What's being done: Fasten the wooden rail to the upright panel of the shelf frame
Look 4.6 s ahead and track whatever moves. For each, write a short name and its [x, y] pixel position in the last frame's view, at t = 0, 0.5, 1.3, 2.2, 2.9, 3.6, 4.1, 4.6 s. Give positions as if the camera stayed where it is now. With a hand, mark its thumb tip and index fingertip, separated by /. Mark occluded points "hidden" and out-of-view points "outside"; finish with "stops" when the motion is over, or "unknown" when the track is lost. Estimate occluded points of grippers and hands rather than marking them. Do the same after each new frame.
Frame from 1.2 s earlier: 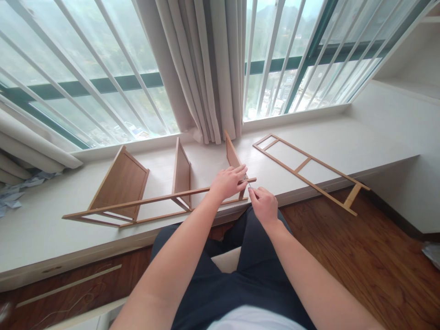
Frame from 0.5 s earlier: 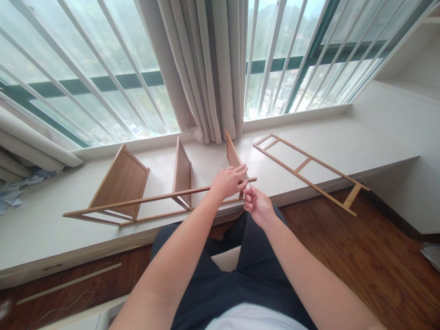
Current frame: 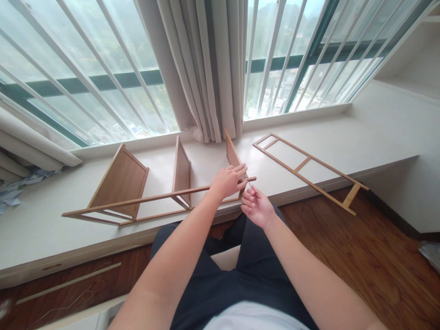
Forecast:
right hand: [250, 185]/[254, 194] [250, 188]/[247, 197] [250, 187]/[247, 194] [250, 184]/[249, 189] [250, 186]/[246, 194] stops

